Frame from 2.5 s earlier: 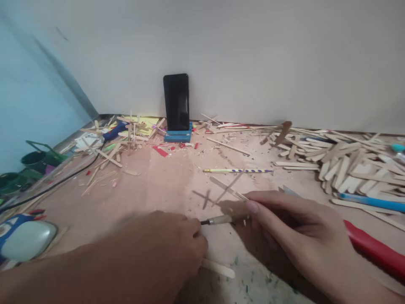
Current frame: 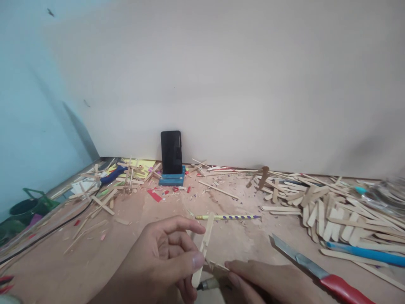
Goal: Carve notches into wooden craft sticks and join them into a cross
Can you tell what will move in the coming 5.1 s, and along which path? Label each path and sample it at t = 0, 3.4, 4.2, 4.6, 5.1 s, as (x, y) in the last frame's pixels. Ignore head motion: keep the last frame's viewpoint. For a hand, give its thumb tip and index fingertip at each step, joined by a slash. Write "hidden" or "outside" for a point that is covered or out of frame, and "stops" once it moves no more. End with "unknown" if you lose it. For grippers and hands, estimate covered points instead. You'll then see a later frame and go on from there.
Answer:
notched wooden craft stick: (203, 250) (205, 255) (208, 260) (212, 254) (208, 273)
left hand: (208, 254)/(203, 234) (215, 258)/(205, 225) (209, 268)/(222, 249) (200, 267)/(214, 262) (203, 260)/(221, 257)

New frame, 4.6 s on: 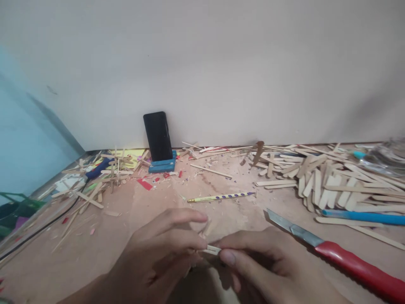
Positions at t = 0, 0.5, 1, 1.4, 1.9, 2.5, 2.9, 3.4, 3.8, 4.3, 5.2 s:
slotted wooden craft stick: (211, 250) (210, 254) (209, 248) (203, 248) (206, 247) (206, 248) (208, 248) (209, 249) (211, 247) (214, 246) (208, 251)
notched wooden craft stick: (204, 236) (199, 257) (202, 252) (205, 255) (204, 254) (203, 251) (202, 253) (202, 256) (204, 253) (205, 251) (205, 256)
left hand: (191, 251)/(204, 246) (194, 244)/(211, 239) (195, 245)/(204, 235) (202, 269)/(209, 238) outside/(211, 236) outside/(210, 234) outside/(213, 241) outside/(218, 255) (215, 302)/(218, 243) (212, 297)/(220, 243) (206, 303)/(219, 248)
right hand: (212, 247)/(233, 292) (215, 249)/(224, 283) (213, 251)/(224, 285) (213, 249)/(221, 282) (215, 249)/(228, 282) (217, 248)/(228, 278) (217, 249)/(229, 278) (216, 246)/(223, 269) (218, 241)/(227, 271) (218, 242)/(226, 268) (216, 250)/(223, 275)

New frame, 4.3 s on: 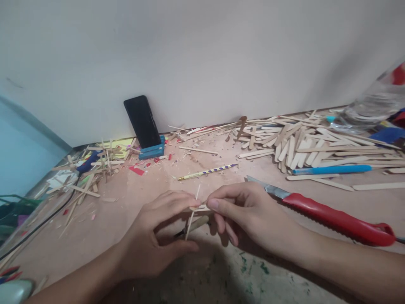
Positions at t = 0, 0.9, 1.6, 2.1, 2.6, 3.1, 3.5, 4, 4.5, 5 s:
slotted wooden craft stick: (199, 208) (196, 213) (189, 217) (189, 216) (188, 216) (189, 216) (189, 216) (189, 216) (191, 207) (190, 208)
left hand: (200, 244)/(203, 205) (195, 249)/(202, 208) (181, 225)/(185, 204) (183, 219)/(191, 208) (185, 218)/(192, 213) (184, 217)/(188, 219) (185, 217)/(188, 219) (183, 214)/(187, 217) (184, 208)/(187, 211) (180, 201)/(183, 214)
right hand: (201, 204)/(210, 223) (201, 210)/(208, 229) (203, 218)/(196, 234) (204, 218)/(198, 234) (203, 218)/(195, 231) (204, 218)/(197, 233) (204, 219)/(198, 236) (203, 222)/(191, 234) (205, 208)/(214, 236) (202, 209)/(217, 239)

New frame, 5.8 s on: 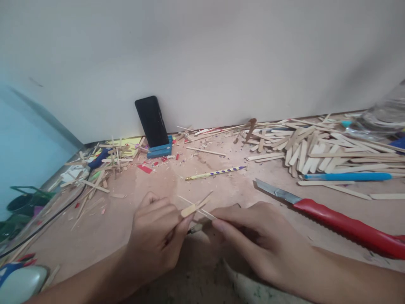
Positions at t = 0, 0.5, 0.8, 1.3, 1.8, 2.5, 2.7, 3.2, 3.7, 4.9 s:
slotted wooden craft stick: (199, 209) (188, 196) (198, 216) (219, 184) (200, 182) stops
notched wooden craft stick: (197, 206) (183, 194) (197, 223) (193, 211) (176, 183) (185, 188) (189, 195) (191, 194) (179, 186) (193, 209)
slotted wooden craft stick: hidden (195, 219) (195, 219) (195, 219) (199, 214) (207, 182) (202, 187) (207, 178) (199, 199) (202, 204)
wooden-handled carving chisel: (200, 226) (200, 226) (200, 226) (200, 226) (200, 226) (212, 225) (211, 239) (217, 283) stops
left hand: (186, 212)/(184, 233) (176, 205)/(179, 223) (194, 229)/(180, 246) (190, 220)/(180, 248) (174, 193)/(181, 191) (183, 198)/(190, 209) (185, 200)/(191, 210) (188, 202)/(191, 214) (179, 189)/(183, 202) (194, 217)/(197, 221)
right hand: (213, 225)/(223, 249) (212, 214)/(211, 218) (213, 226)/(227, 247) (228, 198)/(238, 223) (214, 209)/(206, 208) (218, 190)/(228, 216) (214, 197)/(229, 229) (219, 192)/(232, 219) (210, 213)/(236, 233) (212, 210)/(226, 235)

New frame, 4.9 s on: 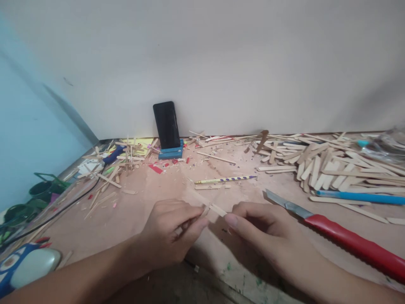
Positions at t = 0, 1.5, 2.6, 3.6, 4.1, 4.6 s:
slotted wooden craft stick: (212, 187) (212, 187) (212, 187) (205, 186) (206, 180) (198, 185)
notched wooden craft stick: (204, 213) (204, 209) (198, 207) (201, 205) (201, 200) (201, 201)
slotted wooden craft stick: (214, 209) (210, 210) (210, 214) (209, 215) (206, 212) (203, 207)
left hand: (205, 220)/(207, 225) (198, 218)/(193, 233) (203, 212)/(204, 217) (206, 212)/(199, 223) (206, 212)/(204, 212) (205, 208)/(206, 211)
right hand: (223, 215)/(235, 242) (222, 213)/(244, 245) (220, 193)/(225, 203) (215, 193)/(218, 188) (220, 176)/(219, 180) (222, 190)/(214, 189)

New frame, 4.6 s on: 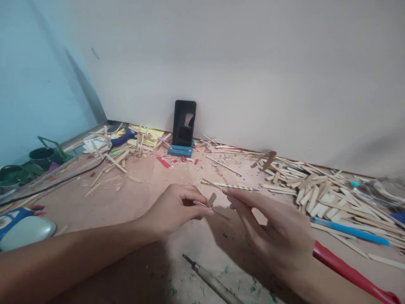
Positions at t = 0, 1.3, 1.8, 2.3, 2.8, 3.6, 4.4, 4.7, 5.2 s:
slotted wooden craft stick: (221, 189) (220, 196) (217, 198) (208, 208) (207, 210) (207, 210) (215, 206) (211, 204) (212, 195)
notched wooden craft stick: (210, 203) (212, 203) (212, 204) (211, 206) (209, 209) (209, 206) (212, 209) (215, 203) (208, 187)
slotted wooden craft stick: (212, 209) (212, 209) (211, 208) (208, 209) (205, 212) (202, 213) (206, 210) (208, 208) (204, 189)
left hand: (213, 212)/(213, 214) (212, 211)/(213, 217) (211, 211)/(213, 217) (206, 213)/(202, 220) (203, 215)/(195, 226) (204, 213)/(190, 226) (208, 213)/(197, 220) (204, 211)/(192, 225) (201, 192)/(194, 212)
right hand: (237, 198)/(230, 196) (234, 212)/(226, 208) (231, 216)/(219, 213) (222, 232)/(213, 232) (217, 237)/(217, 249) (215, 229)/(218, 242) (228, 218)/(224, 226) (220, 224)/(222, 241) (238, 211)/(235, 195)

